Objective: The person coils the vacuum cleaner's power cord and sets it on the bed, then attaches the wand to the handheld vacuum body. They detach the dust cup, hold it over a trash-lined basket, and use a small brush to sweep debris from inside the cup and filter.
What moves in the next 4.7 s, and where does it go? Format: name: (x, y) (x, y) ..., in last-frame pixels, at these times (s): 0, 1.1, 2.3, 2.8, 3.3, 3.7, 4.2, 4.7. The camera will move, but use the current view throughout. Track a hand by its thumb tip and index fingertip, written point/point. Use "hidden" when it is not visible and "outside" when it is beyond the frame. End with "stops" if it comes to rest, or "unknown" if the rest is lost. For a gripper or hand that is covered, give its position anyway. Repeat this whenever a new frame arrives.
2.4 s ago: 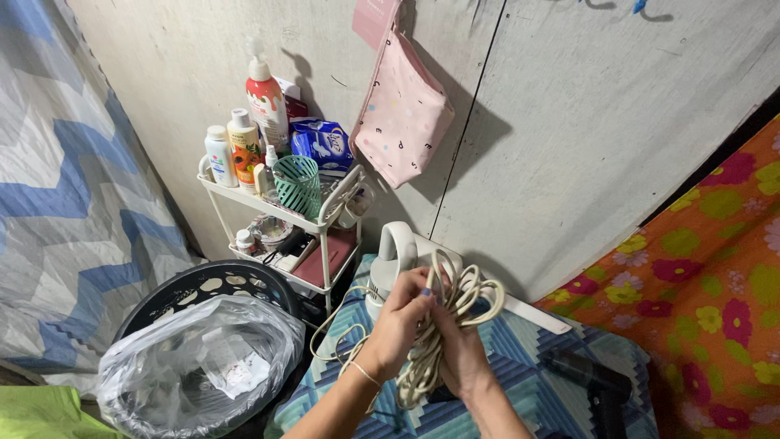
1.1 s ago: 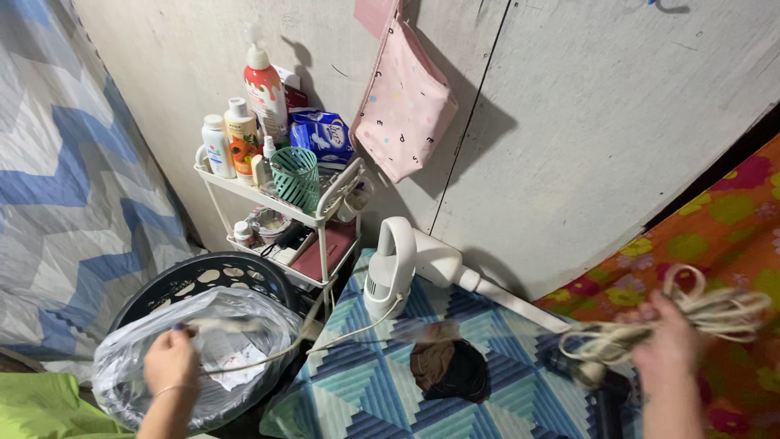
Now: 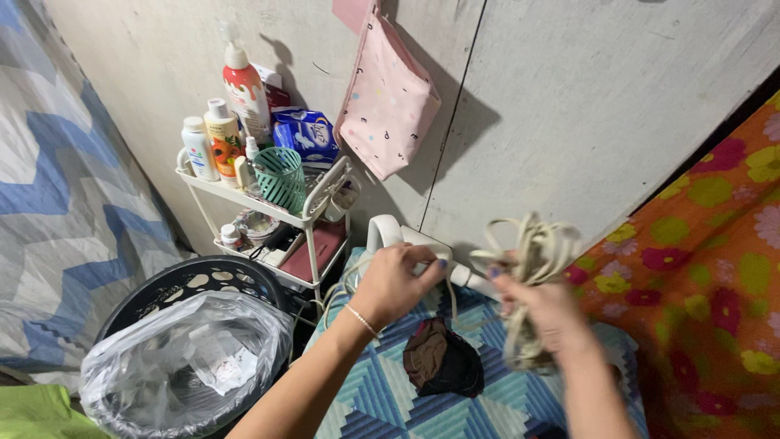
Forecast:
cream power cord: (530, 287) (463, 308) (534, 314) (499, 300) (445, 320) (451, 327) (513, 305) (438, 304)
left hand: (439, 267)/(433, 264) (432, 231)/(441, 252) (341, 274)/(321, 277) (409, 287)/(399, 289) (431, 275)/(435, 266) (421, 290)/(414, 258) (373, 257)/(372, 265) (416, 280)/(401, 276)
right hand: (496, 280)/(497, 267) (446, 301)/(443, 285) (519, 309)/(519, 305) (474, 318)/(471, 297) (446, 310)/(423, 298) (438, 319)/(430, 319) (496, 293)/(490, 291) (427, 286)/(414, 279)

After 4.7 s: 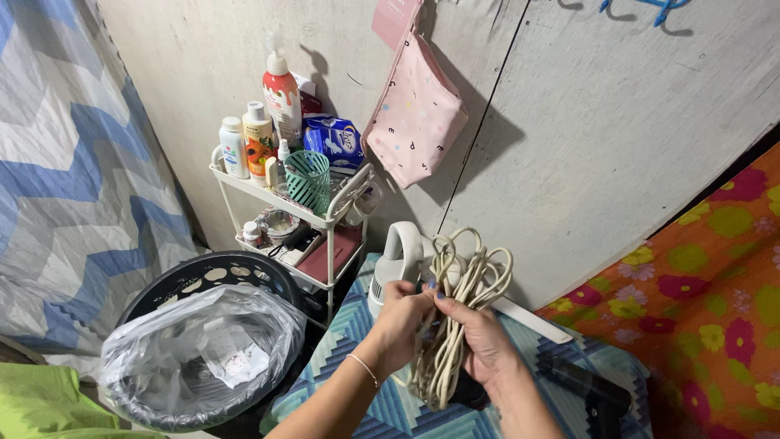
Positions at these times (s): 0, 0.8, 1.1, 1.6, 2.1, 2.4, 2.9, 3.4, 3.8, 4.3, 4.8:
cream power cord: (453, 317) (578, 303) (581, 301) (608, 308) (484, 292) (478, 288) (439, 298) (414, 304) (393, 325) (363, 329) (360, 333)
left hand: (433, 292)/(417, 287) (329, 325)/(332, 343) (345, 352)/(339, 360) (405, 312)/(393, 317) (445, 280)/(446, 291) (436, 265)/(434, 284) (420, 247)/(430, 257) (434, 308)/(435, 291) (403, 304)/(405, 302) (365, 307)/(365, 293) (364, 305)/(367, 297)
right hand: (443, 298)/(431, 291) (581, 262)/(575, 284) (589, 263)/(583, 284) (584, 279)/(583, 283) (461, 279)/(461, 281) (450, 284)/(456, 281) (408, 311)/(422, 281) (401, 295)/(402, 285) (396, 365)/(380, 333) (422, 366)/(417, 346) (410, 348)/(403, 339)

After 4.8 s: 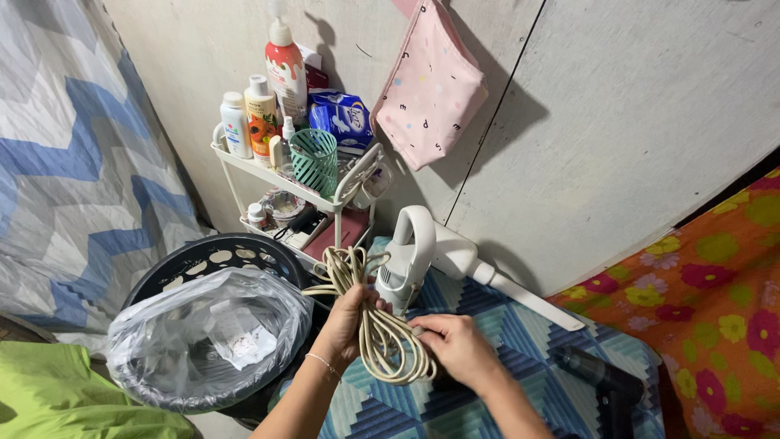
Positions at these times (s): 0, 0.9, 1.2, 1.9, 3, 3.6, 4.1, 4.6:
left hand: (372, 288)/(374, 281) (390, 295)/(392, 293) (384, 288)/(385, 289) (378, 289)/(377, 292) (380, 287)/(379, 290) (379, 290)/(379, 291) (378, 283)/(380, 282) (387, 289)/(397, 292)
right hand: (419, 333)/(412, 323) (448, 304)/(438, 313) (439, 303)/(432, 296) (418, 329)/(421, 310) (428, 317)/(420, 320) (418, 322)/(410, 321) (411, 316)/(408, 312) (398, 307)/(403, 300)

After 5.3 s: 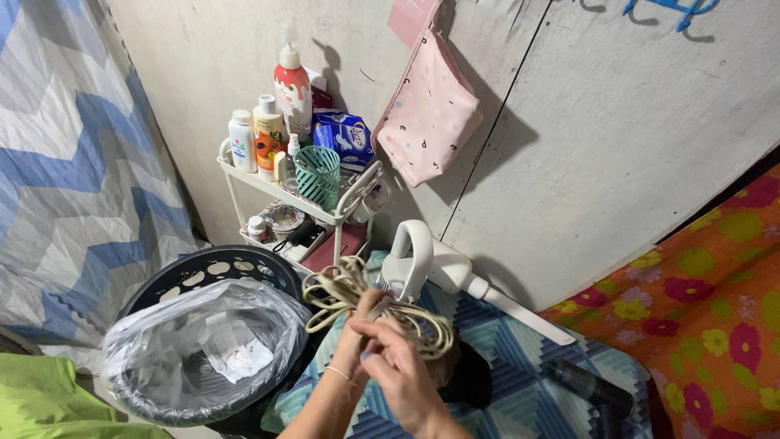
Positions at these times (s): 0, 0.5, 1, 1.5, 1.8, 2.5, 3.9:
cream power cord: (380, 312) (379, 319) (382, 318) (398, 325) (397, 329) (347, 368) (348, 371)
left hand: (374, 291)/(386, 299) (371, 293)/(385, 297) (366, 289)/(390, 295) (379, 296)/(400, 301) (381, 295)/(398, 302) (343, 337)/(351, 345) (341, 343)/(347, 352)
right hand: (366, 352)/(350, 330) (367, 373)/(373, 369) (389, 361)/(382, 355) (420, 328)/(421, 317) (408, 332)/(420, 303) (387, 347)/(388, 355) (370, 338)/(371, 344)

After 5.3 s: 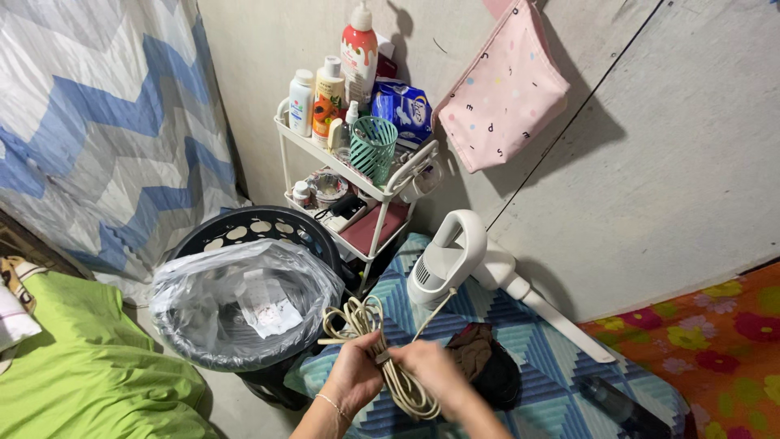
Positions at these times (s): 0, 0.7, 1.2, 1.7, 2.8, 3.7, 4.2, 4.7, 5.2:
cream power cord: (381, 356) (387, 357) (397, 355) (408, 347) (399, 330) (409, 379) (416, 377) (448, 402) (513, 433)
white handheld vacuum body: (446, 261) (446, 261) (446, 261) (446, 261) (446, 261) (446, 261) (453, 268) (498, 304) (604, 335)
left hand: (377, 331)/(387, 336) (382, 341)/(397, 343) (386, 343)/(406, 338) (407, 350)/(414, 332) (411, 349)/(402, 327) (387, 355)/(390, 341) (407, 372)/(413, 358) (445, 401)/(456, 387) (510, 434)/(519, 414)
right hand: (404, 353)/(390, 351) (393, 350)/(395, 352) (394, 369)/(402, 334) (407, 326)/(414, 327) (415, 377)/(418, 330) (488, 259)/(500, 249) (457, 255)/(477, 251) (523, 301)/(534, 310) (628, 336)/(647, 347)

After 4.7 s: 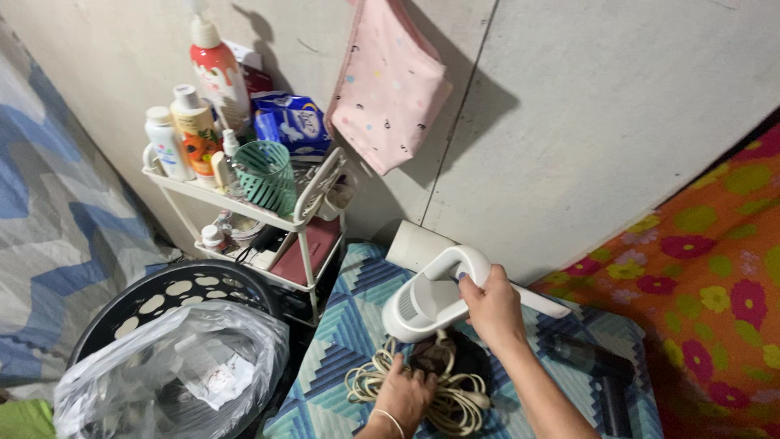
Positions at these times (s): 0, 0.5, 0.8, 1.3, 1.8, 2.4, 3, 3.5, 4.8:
cream power cord: (424, 393) (488, 403) (495, 401) (500, 424) (477, 416) (512, 419) (538, 411) (538, 411) hidden
white handheld vacuum body: (433, 294) (534, 292) (538, 316) (543, 316) stops
white dust cup with nozzle: (427, 249) (427, 249) (427, 249) (427, 249) (427, 249) (427, 249) (427, 249) (427, 249) (423, 278)
dark brown and black cloth: (448, 356) (448, 356) (448, 356) (444, 368) (457, 371) (380, 399) (394, 397) (379, 401) hidden
small black and red brush: hidden outside outside outside outside outside outside (413, 336) (398, 354)
left hand: (421, 393)/(429, 375) (487, 405)/(491, 382) (500, 404)/(500, 391) (495, 386)/(472, 369) (443, 343)/(427, 334) (353, 371)/(334, 359) (379, 369)/(371, 350) (385, 363)/(389, 365) (387, 289)/(366, 271)
right hand: (461, 278)/(475, 283) (560, 283)/(579, 287) (557, 293)/(576, 295) (545, 292)/(573, 288) outside/(485, 405) (502, 411)/(485, 385) outside/(527, 434) (403, 376)/(399, 365) (440, 306)/(446, 278)

